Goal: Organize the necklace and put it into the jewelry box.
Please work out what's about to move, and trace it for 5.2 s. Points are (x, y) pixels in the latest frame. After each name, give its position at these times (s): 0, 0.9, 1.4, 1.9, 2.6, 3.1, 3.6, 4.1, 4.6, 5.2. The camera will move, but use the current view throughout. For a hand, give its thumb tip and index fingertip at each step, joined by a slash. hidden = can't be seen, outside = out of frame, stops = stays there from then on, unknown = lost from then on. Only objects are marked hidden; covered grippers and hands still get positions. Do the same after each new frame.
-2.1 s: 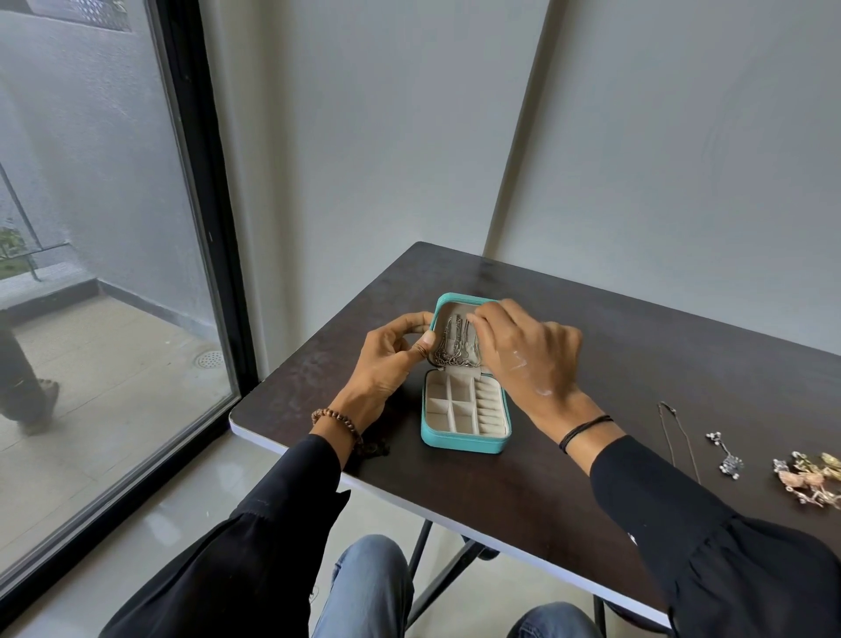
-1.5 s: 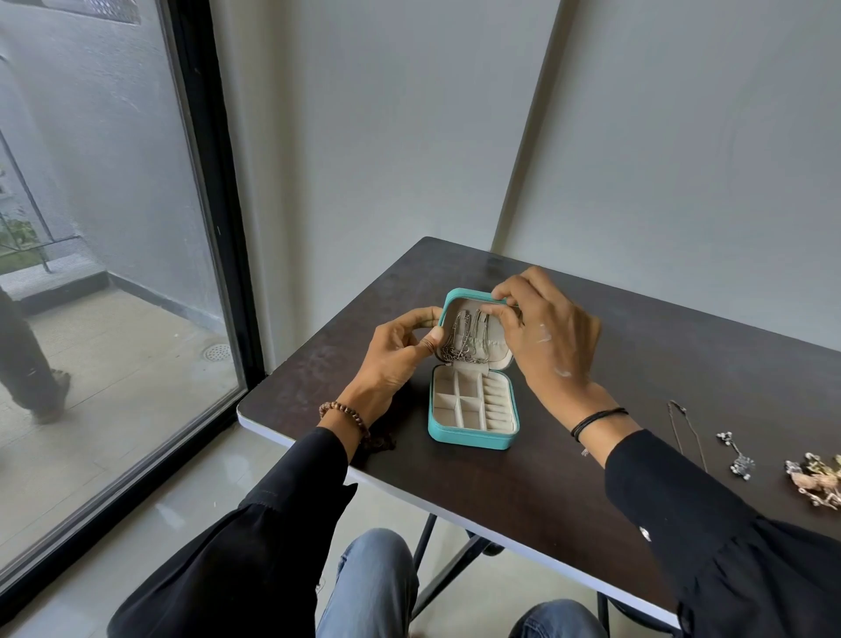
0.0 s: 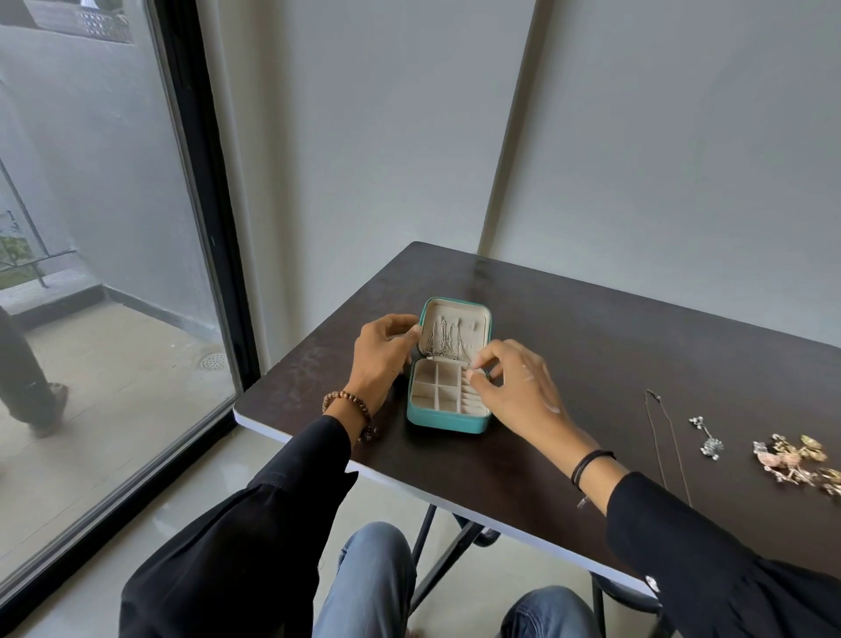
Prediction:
turquoise jewelry box: (449, 364) (529, 366) stops
thin gold pendant necklace: (668, 447) (668, 447) (668, 447) (737, 472) (840, 485) outside outside outside outside outside
left hand: (417, 327)/(417, 322) (584, 353)/(596, 350) (632, 378)/(632, 382) (647, 391)/(636, 381) (646, 358)/(651, 370) (713, 241)/(731, 257) (686, 186)/(695, 192) (654, 241)/(647, 227) (672, 257)/(680, 308) (642, 262)/(657, 314)
right hand: (472, 375)/(475, 374) (611, 369)/(618, 370) (659, 393)/(656, 387) (657, 392)/(660, 389) (685, 342)/(682, 336) (706, 326)/(692, 313) (673, 375)/(663, 362) (685, 329)/(680, 315) (690, 291)/(686, 283) (696, 277)/(676, 290)

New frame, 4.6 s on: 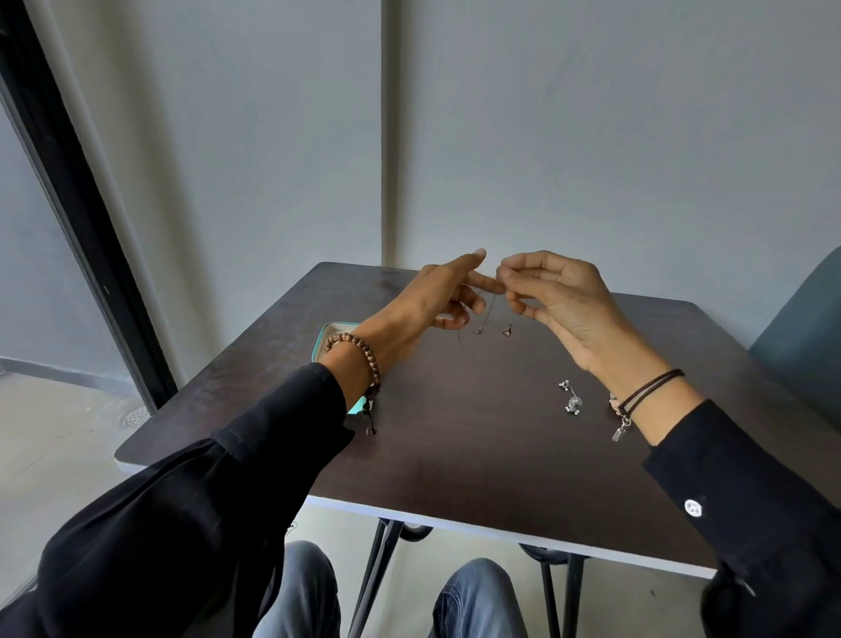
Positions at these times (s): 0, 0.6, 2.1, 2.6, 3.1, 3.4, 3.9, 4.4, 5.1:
turquoise jewelry box: (330, 342) (330, 342) (330, 342) (330, 342) (330, 342) (323, 369) (319, 370) (320, 371) (326, 370)
thin gold pendant necklace: (489, 309) (485, 317) (414, 334) (362, 313) (359, 335) (358, 336) (363, 340) stops
left hand: (482, 250)/(502, 291) (463, 258)/(488, 299) (407, 287)/(405, 322) (325, 315)/(326, 326) (324, 341)/(320, 342) (320, 339)/(319, 341) (312, 342)/(309, 331) stops
right hand: (502, 276)/(502, 270) (501, 264)/(497, 277) (415, 296)/(409, 309) (369, 271)/(362, 283) (361, 292)/(354, 303) (362, 294)/(357, 306) (358, 308)/(358, 315) (372, 321)/(376, 326) (376, 317)/(377, 321)

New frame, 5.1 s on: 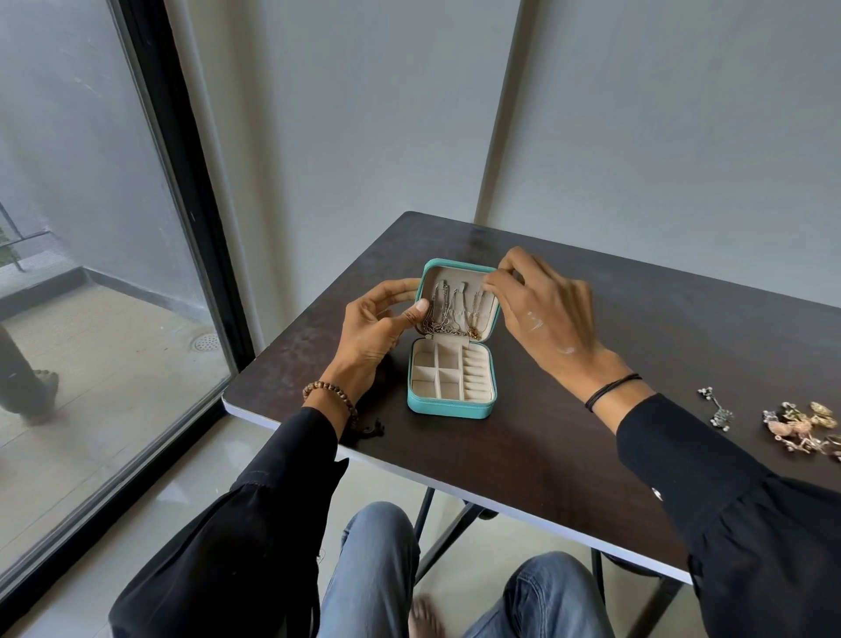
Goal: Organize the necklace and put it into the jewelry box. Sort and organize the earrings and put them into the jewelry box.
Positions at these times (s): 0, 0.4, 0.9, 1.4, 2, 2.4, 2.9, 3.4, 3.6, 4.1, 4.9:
gold stud earring: hidden hidden hidden hidden hidden hidden hidden hidden (832, 439) (750, 377) (537, 312)
left hand: (427, 303)/(421, 286) (425, 300)/(419, 290) (425, 312)/(418, 295) (480, 314)/(488, 305) (651, 361)/(660, 357) (765, 423)/(776, 418) outside (801, 444)/(801, 422) (811, 435)/(824, 420) (762, 389)/(762, 380) (541, 321)/(539, 315)
right hand: (503, 285)/(504, 289) (493, 299)/(490, 301) (475, 346)/(477, 350) (500, 338)/(507, 344) (668, 374)/(668, 374) (807, 434)/(811, 425) outside (824, 452)/(836, 467) (837, 443)/outside (767, 377)/(763, 389) (544, 323)/(549, 307)

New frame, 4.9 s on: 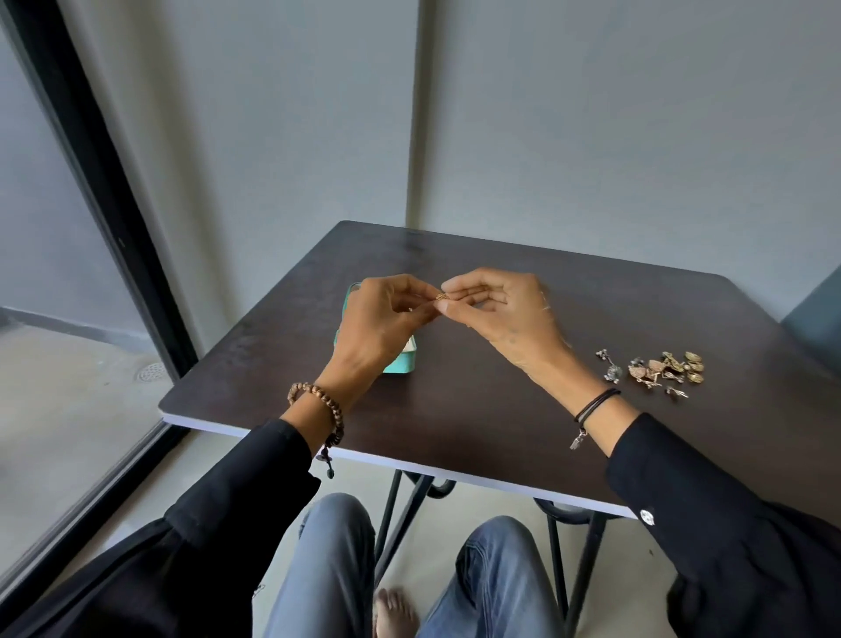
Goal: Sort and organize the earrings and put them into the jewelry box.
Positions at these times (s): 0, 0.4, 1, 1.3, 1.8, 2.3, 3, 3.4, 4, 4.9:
gold stud earring: (440, 297) (407, 312) (392, 341) stops
gold stud earring: hidden hidden hidden hidden hidden hidden hidden hidden (695, 378) (608, 353)
left hand: (441, 304)/(440, 299) (390, 315)/(391, 308) (364, 352)/(370, 335) (363, 355)/(366, 337) (364, 355)/(368, 337) (369, 342)/(380, 338) (523, 339)/(534, 338) (644, 384)/(655, 376) (684, 397)/(680, 387) (609, 356)/(610, 349)
right hand: (443, 305)/(446, 292) (408, 319)/(406, 309) (393, 352)/(392, 340) (396, 354)/(394, 345) (406, 352)/(396, 350) (403, 352)/(398, 348) (558, 348)/(555, 346) (682, 373)/(680, 368) (690, 384)/(690, 386) (618, 346)/(612, 356)

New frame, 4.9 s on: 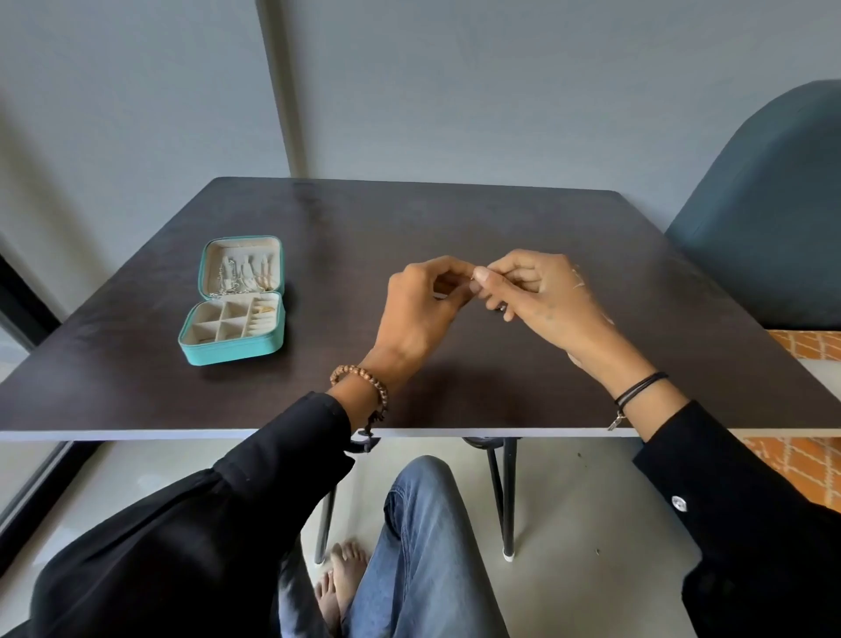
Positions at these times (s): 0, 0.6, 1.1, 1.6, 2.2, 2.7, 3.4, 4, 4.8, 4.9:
gold stud earring: (474, 280) (338, 261) (268, 273) (264, 298) (262, 319) stops
left hand: (476, 283)/(478, 275) (325, 265)/(324, 254) (251, 280)/(249, 267) (225, 322)/(226, 302) (229, 338)/(224, 309) (217, 329)/(218, 311) (350, 275)/(356, 260) (546, 292)/(550, 285) (558, 307)/(564, 293) (557, 307)/(562, 291)
right hand: (480, 271)/(478, 283) (334, 279)/(341, 257) (262, 283)/(260, 262) (262, 307)/(260, 293) (262, 326)/(256, 311) (263, 320)/(258, 312) (384, 279)/(382, 282) (566, 286)/(565, 282) (582, 288)/(580, 283) (583, 288)/(581, 285)

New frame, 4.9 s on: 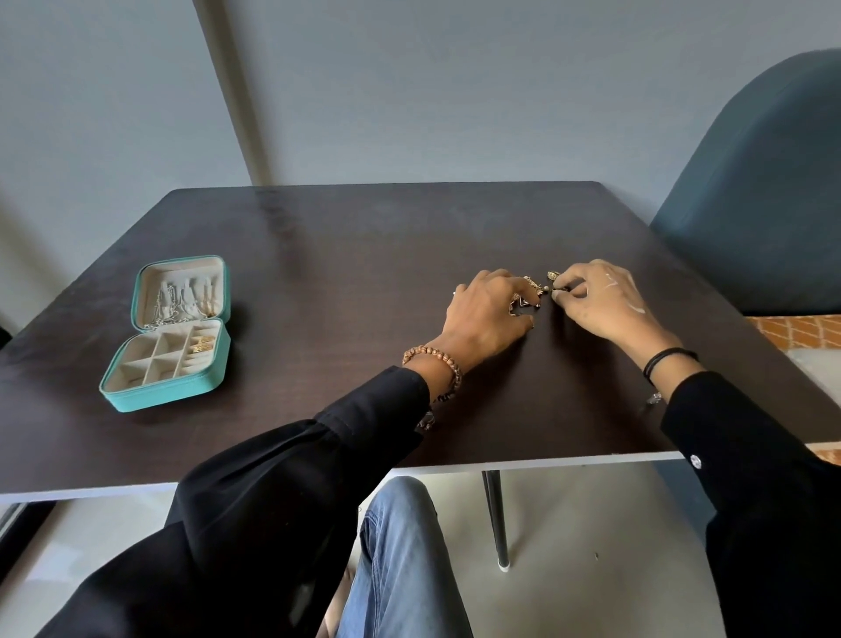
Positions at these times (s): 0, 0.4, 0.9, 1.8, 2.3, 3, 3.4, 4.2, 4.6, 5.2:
gold stud earring: (551, 288) (547, 289) (464, 279) (182, 282) (130, 301) (185, 346) (192, 358) (201, 361) stops
left hand: (529, 317)/(534, 299) (519, 308)/(532, 293) (457, 292)/(476, 273) (168, 291)/(167, 273) (111, 312)/(95, 284) (137, 365)/(130, 342) (139, 372)/(132, 348) (139, 371)/(134, 350) (135, 355)/(146, 338) (333, 294)/(344, 280)
right hand: (558, 293)/(557, 289) (556, 292)/(553, 293) (463, 279)/(470, 285) (188, 304)/(185, 277) (121, 317)/(119, 287) (184, 353)/(177, 342) (192, 365)/(186, 352) (198, 363)/(193, 364) (194, 354)/(187, 341) (367, 293)/(366, 283)

